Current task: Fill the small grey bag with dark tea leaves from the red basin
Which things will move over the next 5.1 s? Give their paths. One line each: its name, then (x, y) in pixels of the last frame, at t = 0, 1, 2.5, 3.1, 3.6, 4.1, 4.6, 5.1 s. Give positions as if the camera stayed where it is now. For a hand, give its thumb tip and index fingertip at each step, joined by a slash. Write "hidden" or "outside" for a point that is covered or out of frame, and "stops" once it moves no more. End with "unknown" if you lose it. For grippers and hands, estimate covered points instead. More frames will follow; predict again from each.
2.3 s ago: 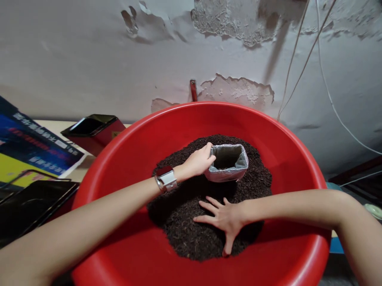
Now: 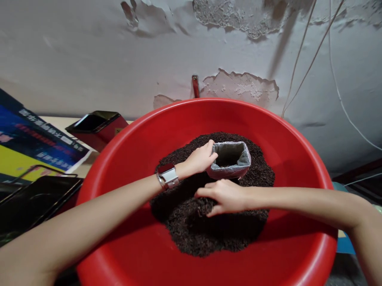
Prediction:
handful of dark tea leaves: (206, 205) (229, 142) hidden hidden hidden hidden hidden hidden
handful of dark tea leaves: hidden hidden hidden (214, 220) (222, 157) (231, 142) (233, 140) hidden
right hand: (206, 216)/(196, 199) (225, 145)/(223, 142) (245, 238)/(215, 211) (221, 231)/(205, 212) (221, 170)/(211, 152) (228, 149)/(226, 146) (225, 144)/(225, 140) (223, 145)/(224, 145)

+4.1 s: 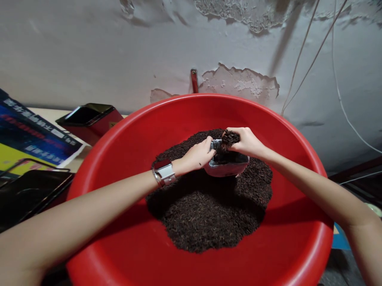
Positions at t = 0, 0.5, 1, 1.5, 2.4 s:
left hand: (213, 150)/(213, 147) (213, 150)/(212, 147) (213, 150)/(212, 147) (212, 150)/(213, 146) (227, 171)/(229, 169)
right hand: (227, 146)/(225, 143) (223, 141)/(224, 136) (222, 142)/(223, 142) (229, 251)/(194, 219) (221, 230)/(206, 215)

